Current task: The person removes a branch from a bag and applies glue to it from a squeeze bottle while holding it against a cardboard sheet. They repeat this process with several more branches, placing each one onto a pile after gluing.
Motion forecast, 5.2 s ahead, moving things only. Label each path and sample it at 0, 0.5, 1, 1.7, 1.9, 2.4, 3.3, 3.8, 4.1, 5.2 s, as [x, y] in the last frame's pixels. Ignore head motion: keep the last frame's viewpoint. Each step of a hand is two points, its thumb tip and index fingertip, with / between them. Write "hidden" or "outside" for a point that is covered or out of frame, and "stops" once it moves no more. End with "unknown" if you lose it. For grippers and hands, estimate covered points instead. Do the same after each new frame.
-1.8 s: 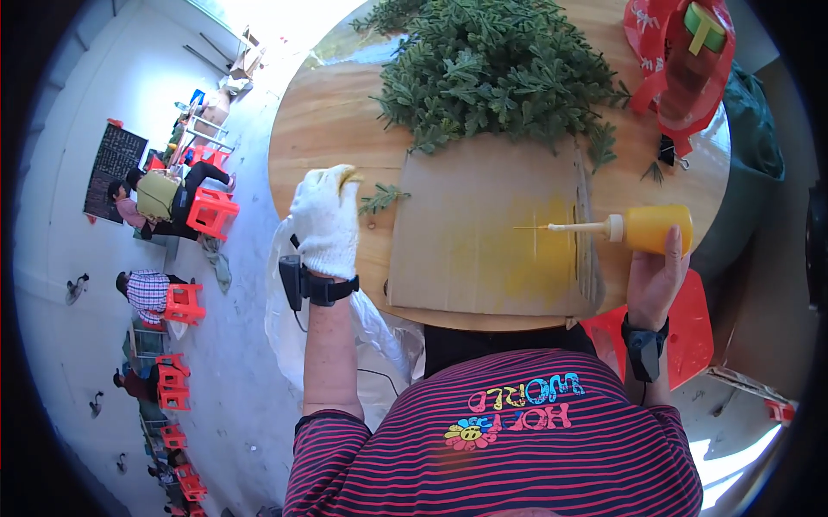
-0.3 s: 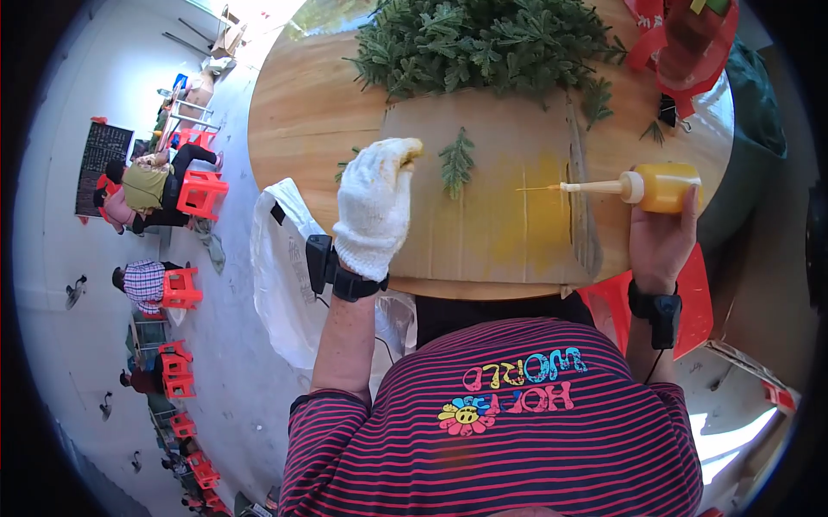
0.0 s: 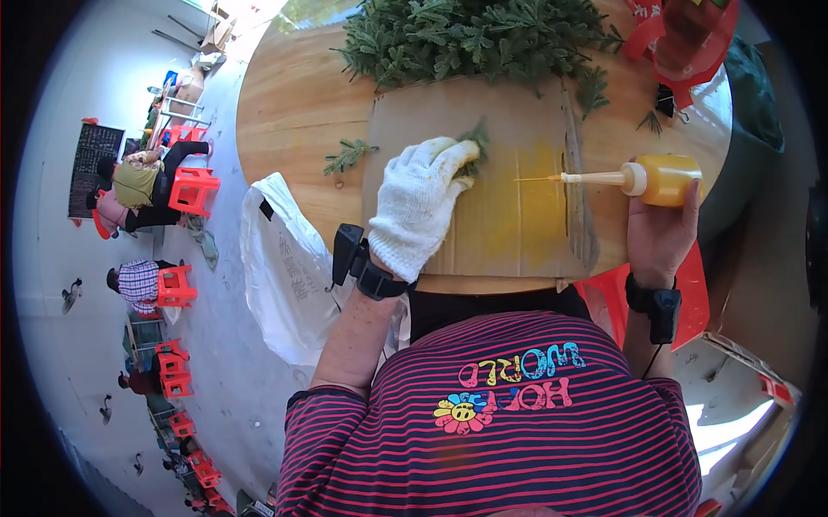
yellow glue squeeze bottle: [661, 180] [661, 179] [663, 169] [646, 167] [651, 171] [664, 179] [679, 175] [660, 173] [674, 179] [652, 177]
small green pine sprig: [475, 146] [496, 165] [503, 182] [502, 182] [502, 182] [506, 183] [504, 181] [505, 184] [506, 181] hidden
left hand: [464, 186]/[467, 151] [470, 196]/[463, 157] [481, 203]/[481, 167] [484, 204]/[485, 170] [482, 204]/[483, 170] [484, 204]/[483, 173] [485, 202]/[485, 173] [484, 203]/[485, 173] [480, 201]/[484, 172] [407, 40]/[403, 32]
right hand: [697, 185]/[678, 160] [696, 184]/[678, 159] [698, 173]/[684, 146] [679, 165]/[673, 142] [682, 168]/[675, 148] [692, 178]/[688, 158] [711, 178]/[700, 156] [689, 168]/[682, 149] [701, 179]/[695, 160] [682, 180]/[676, 162]

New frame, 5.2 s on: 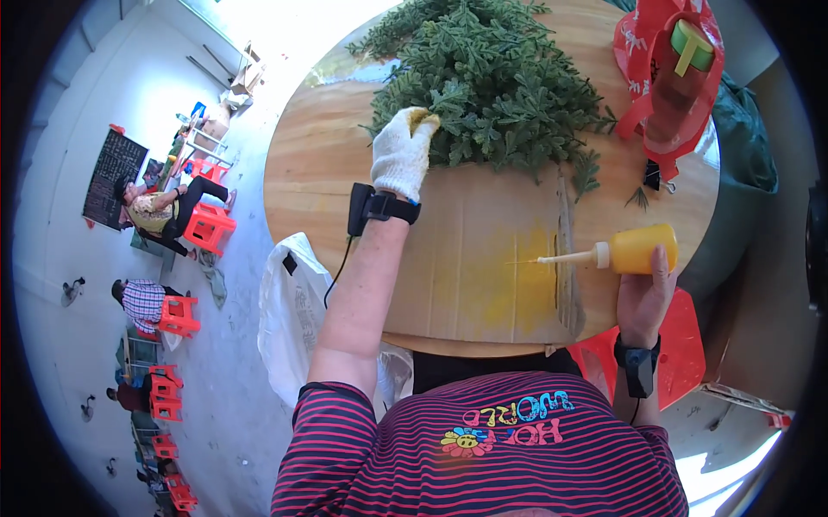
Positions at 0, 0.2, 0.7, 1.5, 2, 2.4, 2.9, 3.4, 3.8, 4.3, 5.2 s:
yellow glue squeeze bottle: [638, 249] [637, 249] [660, 243] [659, 246] [658, 246] [659, 244] [644, 246] [621, 242] [631, 247] [646, 253] [660, 261]
small green pine sprig: hidden hidden hidden [471, 216] [498, 251] [495, 251] [501, 252] [503, 253] [500, 253] [502, 254] [433, 232]
left hand: [430, 124]/[427, 115] [425, 123]/[422, 115] [444, 192]/[442, 191] [444, 215]/[456, 192] [478, 248]/[489, 220] [470, 242]/[469, 208] [490, 267]/[487, 237] [491, 268]/[487, 239] [490, 268]/[488, 239] [484, 267]/[485, 238] [420, 249]/[415, 223]
right hand: [664, 249]/[660, 233] [661, 249]/[658, 233] [684, 247]/[668, 226] [688, 249]/[673, 227] [687, 248]/[673, 227] [688, 247]/[673, 227] [674, 249]/[665, 225] [648, 242]/[648, 216] [657, 247]/[663, 223] [666, 254]/[677, 234] [682, 262]/[681, 243]

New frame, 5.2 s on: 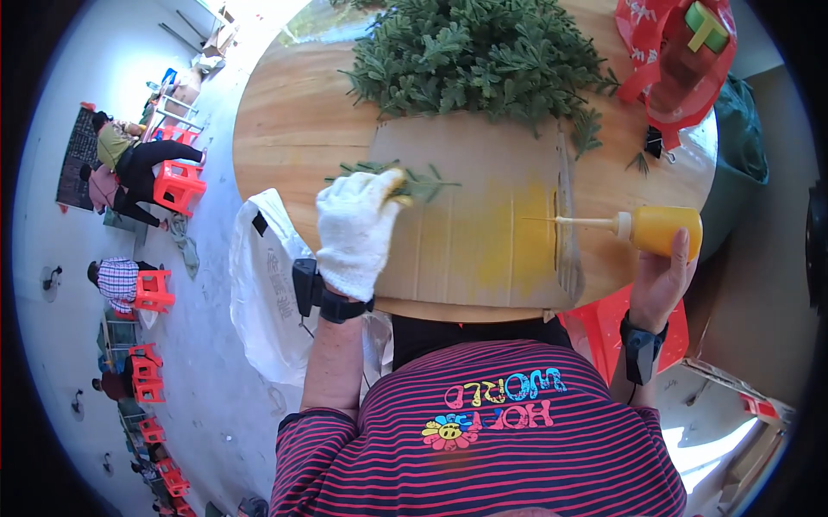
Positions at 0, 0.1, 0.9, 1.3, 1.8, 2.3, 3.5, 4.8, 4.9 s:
yellow glue squeeze bottle: [661, 230] [654, 226] [635, 218] [642, 218] [648, 220] [657, 218] [635, 201] [646, 216] [644, 213]
small green pine sprig: [418, 185] [359, 175] hidden hidden hidden hidden hidden hidden hidden
small green pine sprig: hidden hidden [434, 48] [420, 155] [483, 174] [494, 197] [495, 202] [386, 180] [373, 176]
left hand: [402, 204]/[397, 175] [346, 189]/[336, 163] [400, 50]/[401, 39] [417, 124]/[439, 118] [464, 168]/[478, 138] [473, 210]/[477, 182] [484, 219]/[480, 191] [382, 201]/[370, 184] [370, 196]/[357, 180]
right hand: [685, 234]/[682, 214] [680, 231]/[673, 210] [664, 224]/[654, 201] [671, 225]/[656, 201] [680, 226]/[663, 201] [687, 226]/[673, 202] [663, 200]/[665, 180] [673, 218]/[668, 199] [669, 216]/[664, 198]

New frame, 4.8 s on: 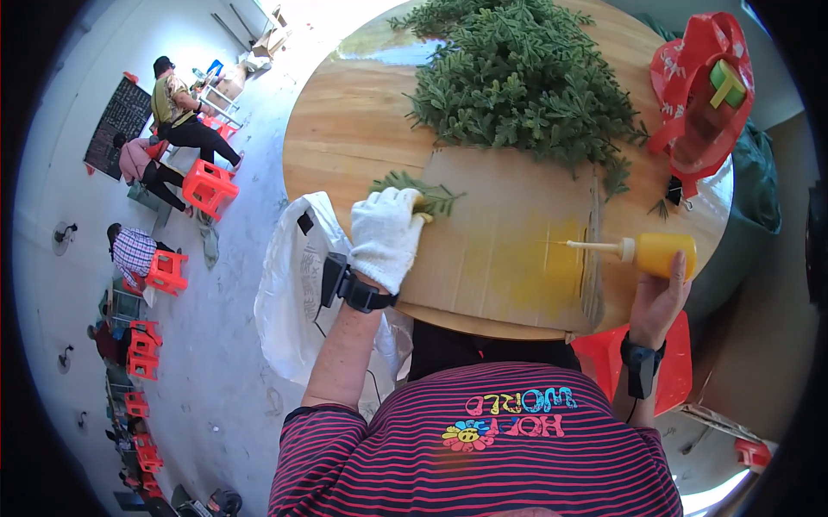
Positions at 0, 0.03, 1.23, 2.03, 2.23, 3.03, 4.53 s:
yellow glue squeeze bottle: [661, 255] [659, 252] [667, 245] [664, 248] [660, 251] [664, 251] [575, 233]
left hand: [428, 219]/[420, 202] [417, 213]/[408, 197] [455, 120]/[450, 118] [469, 202]/[491, 191] [446, 207]/[457, 183] [499, 204]/[506, 194] [502, 229]/[498, 213]
right hand: [684, 257]/[681, 241] [681, 256]/[677, 239] [691, 250]/[677, 229] [690, 257]/[672, 232] [690, 255]/[673, 231] [693, 255]/[678, 234] [617, 222]/[588, 210]

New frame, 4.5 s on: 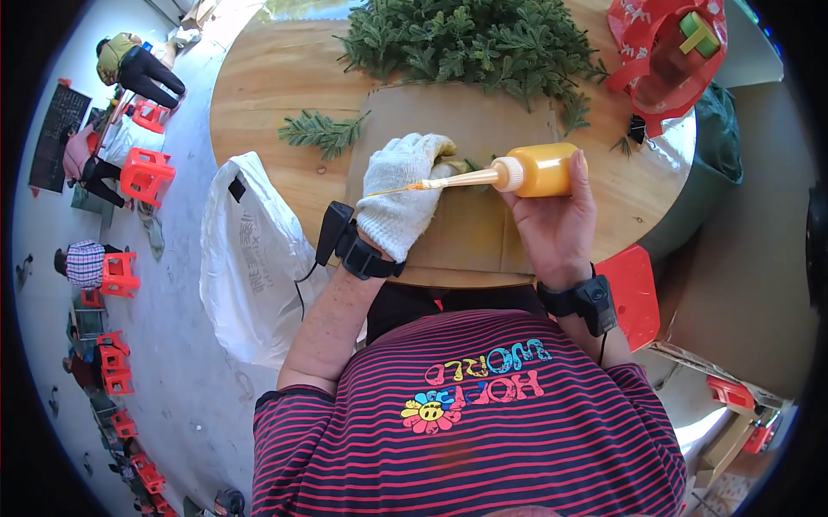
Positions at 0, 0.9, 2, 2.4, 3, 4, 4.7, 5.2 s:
yellow glue squeeze bottle: [537, 171] [564, 175] [618, 182] [629, 182] [642, 181] [646, 202] [641, 198] [625, 193]
small green pine sprig: [476, 171] [481, 170] [480, 178] [483, 178] [484, 181] [485, 184] [337, 137] hidden
left hand: [453, 169]/[448, 152] [468, 191]/[464, 160] [465, 194]/[463, 158] [466, 195]/[464, 164] [463, 193]/[465, 164] [460, 194]/[462, 163] [313, 150]/[303, 126] [455, 76]/[449, 56]
right hand: [584, 158]/[550, 146] [608, 168]/[577, 151] [649, 189]/[643, 162] [659, 185]/[653, 159] [671, 184]/[660, 160] [671, 204]/[667, 186] [669, 203]/[659, 183] [658, 200]/[644, 179]

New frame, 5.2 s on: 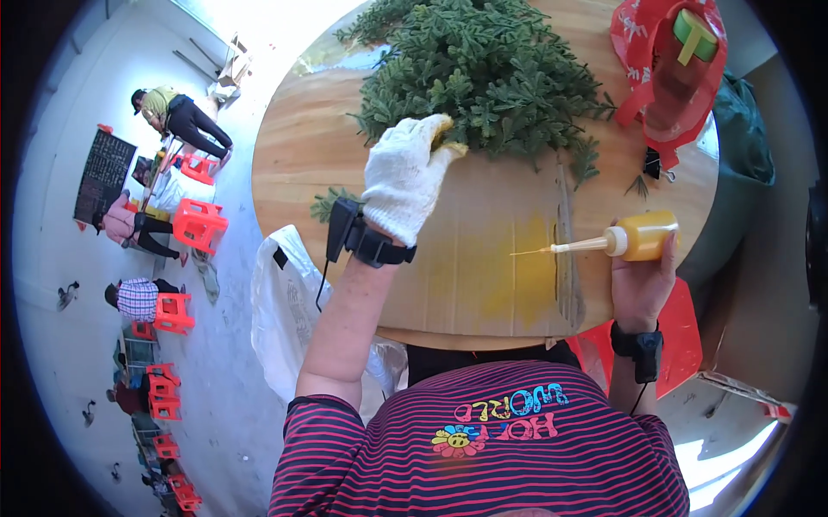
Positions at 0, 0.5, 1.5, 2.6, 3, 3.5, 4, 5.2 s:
yellow glue squeeze bottle: [643, 237] [634, 235] [652, 236] [630, 230] [616, 230] [619, 234] [618, 230] [638, 229]
small green pine sprig: hidden hidden [480, 244] [493, 248] stops
left hand: [457, 149]/[448, 129] [427, 109]/[428, 101] [454, 250]/[451, 231] [472, 266]/[468, 234] unknown
right hand: [677, 239]/[662, 218] [668, 237]/[650, 215] [685, 238]/[667, 216] [661, 227]/[647, 209] [645, 227]/[633, 206] [649, 232]/[642, 208] [647, 228]/[645, 201] [665, 226]/[657, 203]

